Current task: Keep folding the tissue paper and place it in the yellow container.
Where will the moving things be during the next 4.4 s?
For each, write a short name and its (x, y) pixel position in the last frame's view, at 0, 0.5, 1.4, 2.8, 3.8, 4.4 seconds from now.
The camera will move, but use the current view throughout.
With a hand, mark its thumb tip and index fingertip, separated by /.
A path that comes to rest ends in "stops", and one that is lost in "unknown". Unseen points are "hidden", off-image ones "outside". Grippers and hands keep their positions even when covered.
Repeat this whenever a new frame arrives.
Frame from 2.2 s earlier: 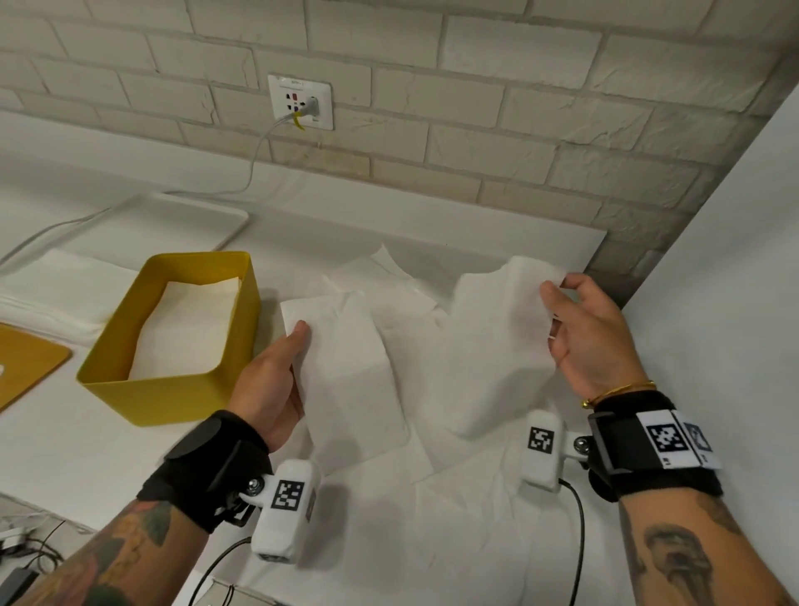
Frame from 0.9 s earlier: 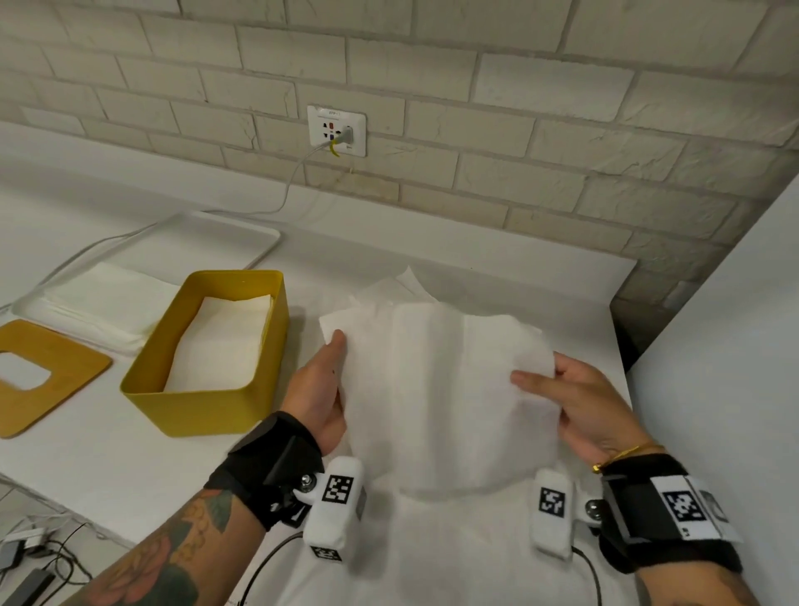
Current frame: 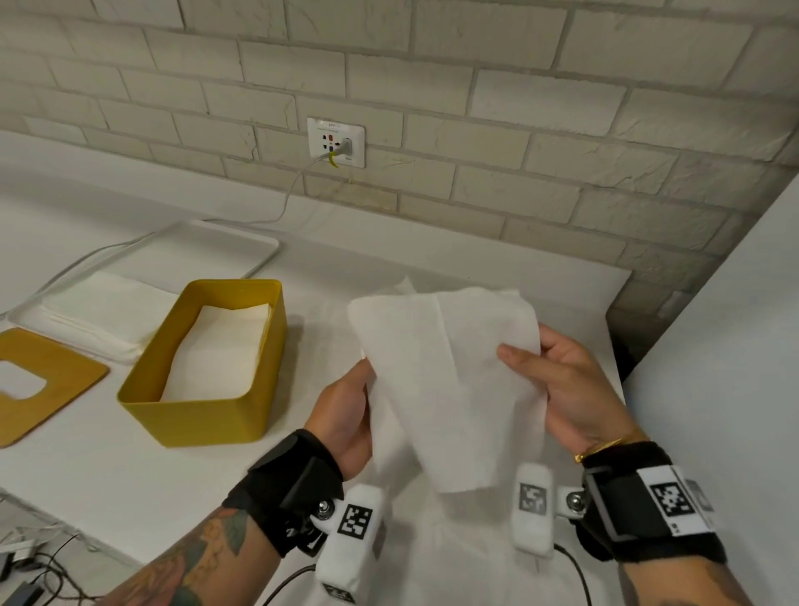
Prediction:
stack of folded white tissues: (390, 437) hidden hidden (416, 392) hidden (413, 408)
white tissue sheet: (452, 381) (435, 404) (438, 447) (419, 429) (413, 404) (413, 408)
left hand: (382, 355)/(409, 361) (381, 364)/(405, 371) (360, 372)/(384, 392) (388, 360)/(410, 364) (369, 336)/(410, 342) (394, 352)/(417, 355)
right hand: (504, 353)/(492, 326) (474, 381)/(471, 361) (480, 406)/(485, 380) (439, 370)/(447, 364) (434, 337)/(434, 339) (434, 321)/(434, 334)

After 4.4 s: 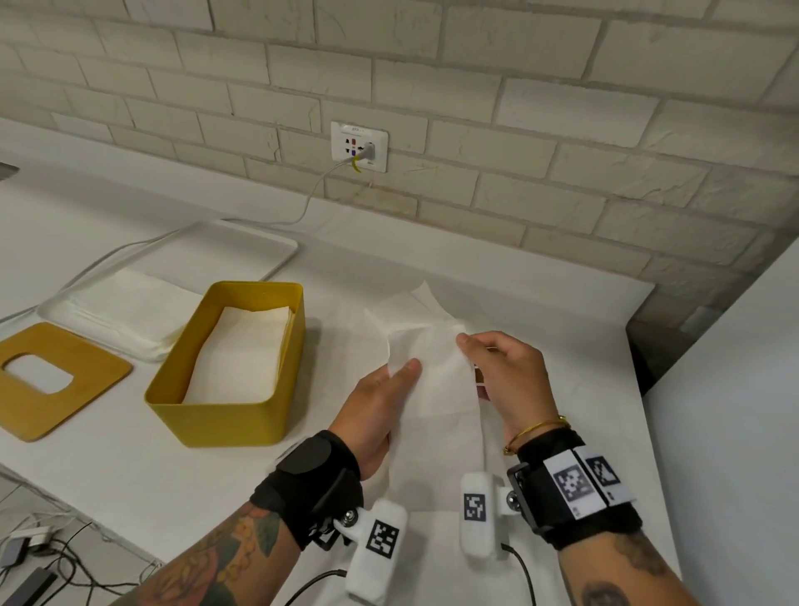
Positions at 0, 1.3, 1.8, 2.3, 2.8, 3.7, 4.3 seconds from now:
stack of folded white tissues: (434, 419) (366, 446) (395, 434) (370, 419) (381, 429) (420, 420) (377, 393)
white tissue sheet: hidden (472, 426) (505, 347) (426, 417) (450, 393) (423, 420) hidden
left hand: (417, 362)/(439, 365) (346, 388)/(360, 391) (368, 377)/(388, 377) (372, 381)/(395, 383) (370, 370)/(389, 367) (390, 362)/(416, 370) (345, 339)/(364, 338)
right hand: (458, 332)/(457, 345) (480, 418)/(503, 422) (525, 319)/(509, 296) (452, 359)/(467, 356) (472, 359)/(479, 352) (431, 384)/(438, 367) (510, 387)/(513, 399)

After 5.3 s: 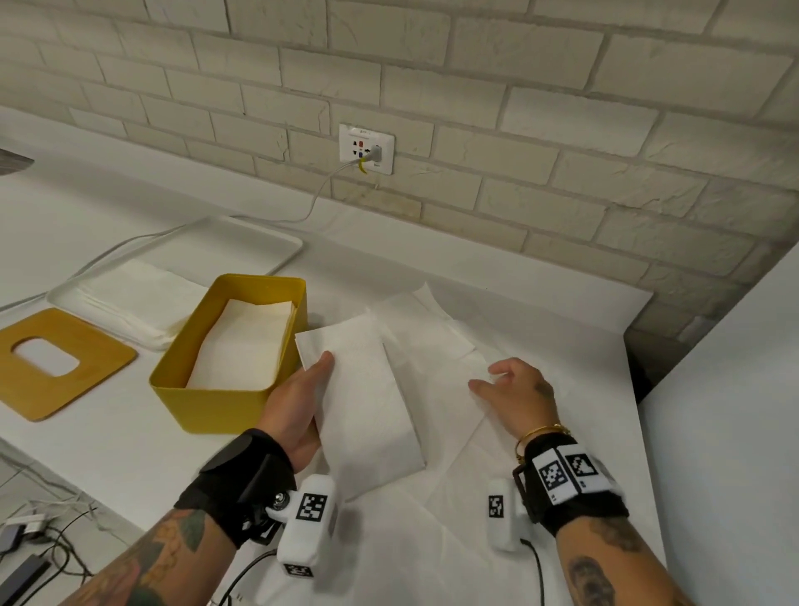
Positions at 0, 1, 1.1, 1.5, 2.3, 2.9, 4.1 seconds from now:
stack of folded white tissues: (363, 405) (371, 404) (378, 388) (404, 331) (414, 322) (386, 332) (419, 398)
white tissue sheet: (474, 462) (506, 437) (514, 433) (449, 397) (447, 406) (435, 378) (419, 398)
left hand: (333, 354)/(346, 356) (343, 348)/(360, 350) (355, 331)/(375, 334) (387, 305)/(405, 317) (421, 326)/(444, 336) (404, 339)/(422, 340) (392, 335)/(416, 346)
right hand: (469, 381)/(486, 374) (531, 379)/(528, 343) (533, 351)/(531, 335) (493, 379)/(476, 313) (437, 327)/(437, 285) (473, 338)/(466, 351) (427, 349)/(435, 341)

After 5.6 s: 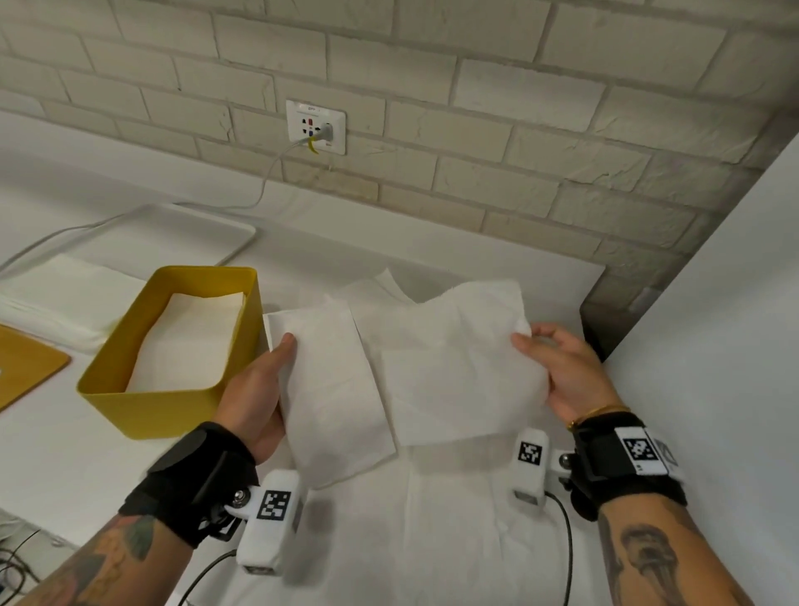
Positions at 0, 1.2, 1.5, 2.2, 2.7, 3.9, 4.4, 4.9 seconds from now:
stack of folded white tissues: (332, 392) (325, 415) (328, 404) (336, 401) (375, 385) (373, 370) (291, 325) (170, 306)
white tissue sheet: (459, 365) (429, 432) (434, 417) (383, 383) (381, 393) hidden hidden hidden
left hand: (298, 334)/(317, 339) (289, 359)/(307, 363) (291, 345)/(310, 347) (323, 320)/(364, 328) (352, 333)/(376, 343) (349, 317)/(372, 327) (267, 261)/(297, 280) (133, 321)/(91, 249)
right hand: (512, 338)/(522, 333) (447, 395)/(457, 403) (444, 384)/(451, 387) (407, 331)/(395, 337) (401, 338)/(395, 351) (392, 382)/(385, 373) (319, 298)/(334, 288) (226, 250)/(214, 256)

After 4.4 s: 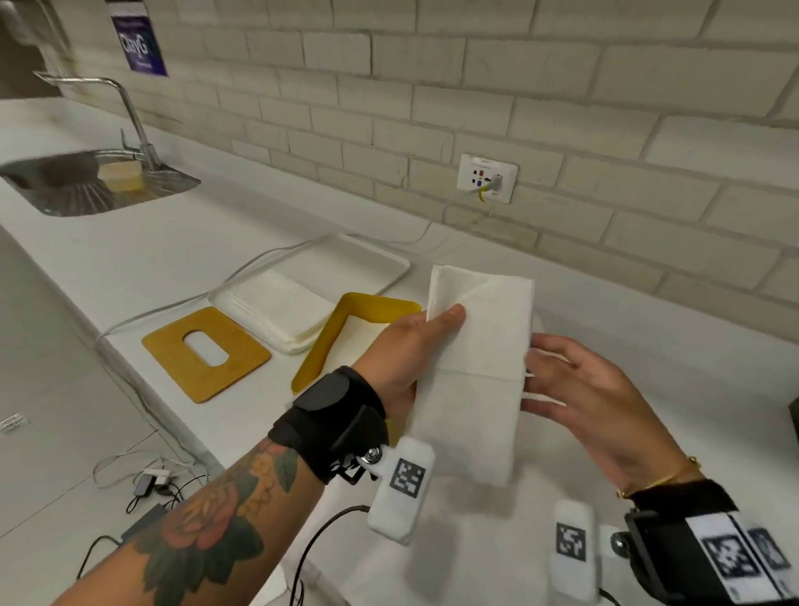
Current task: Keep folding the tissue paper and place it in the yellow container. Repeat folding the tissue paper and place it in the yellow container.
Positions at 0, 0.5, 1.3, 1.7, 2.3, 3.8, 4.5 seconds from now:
stack of folded white tissues: (473, 372) (370, 335) (367, 358) (343, 354) (356, 367) (359, 361) (359, 361)
left hand: (460, 310)/(481, 329) (343, 343)/(323, 280) (316, 364)/(325, 365) (370, 422)/(345, 419) (354, 419)/(344, 422) (507, 487)/(502, 457) (506, 518)/(504, 466)
right hand: (519, 357)/(516, 343) (408, 288)/(397, 292) (388, 324)/(398, 318) (349, 344)/(347, 346) (351, 344)/(364, 333) (613, 501)/(609, 491) (606, 500)/(598, 485)

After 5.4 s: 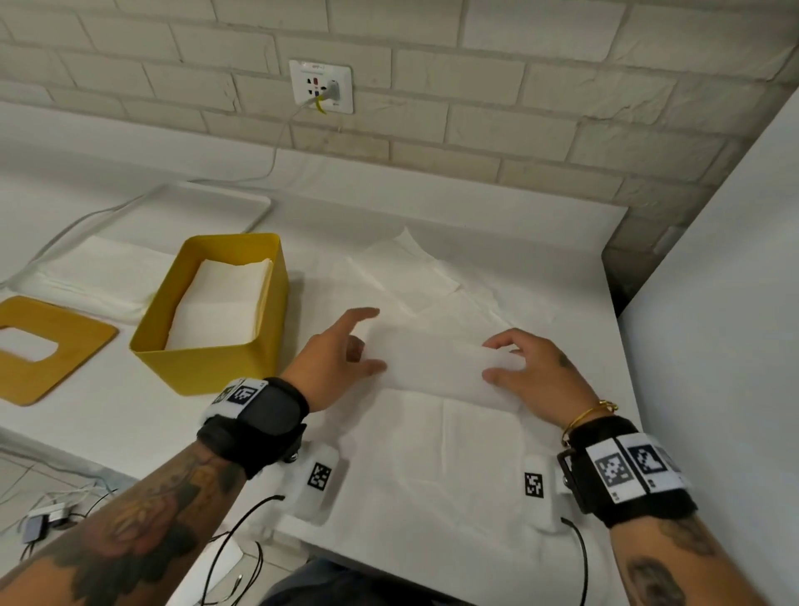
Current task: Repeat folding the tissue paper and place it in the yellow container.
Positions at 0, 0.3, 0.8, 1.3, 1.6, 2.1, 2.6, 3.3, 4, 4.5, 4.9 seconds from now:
white tissue sheet: (439, 365) (438, 355) (426, 353) (399, 344) (423, 320) (368, 396) (385, 412) (395, 394) (348, 382) (368, 380) (372, 369)
white tissue sheet: hidden hidden hidden hidden hidden (487, 408) (483, 405) (502, 396) (429, 385) (451, 366) (416, 302)
left hand: (384, 364)/(379, 314) (371, 352)/(364, 310) (373, 358)/(365, 313) (373, 304)/(359, 289) (367, 293)/(412, 318) (358, 348)/(366, 351) (375, 362)/(376, 366) (389, 357)/(387, 358) (347, 335)/(379, 351) (358, 331)/(376, 338) (368, 325)/(389, 320)
right hand: (484, 370)/(483, 349) (485, 378)/(504, 337) (469, 370)/(477, 341) (432, 352)/(439, 356) (439, 302)/(447, 285) (516, 355)/(519, 352) (487, 375)/(508, 378) (508, 364)/(527, 329) (447, 342)/(458, 329) (466, 335)/(476, 339) (455, 281)/(450, 253)

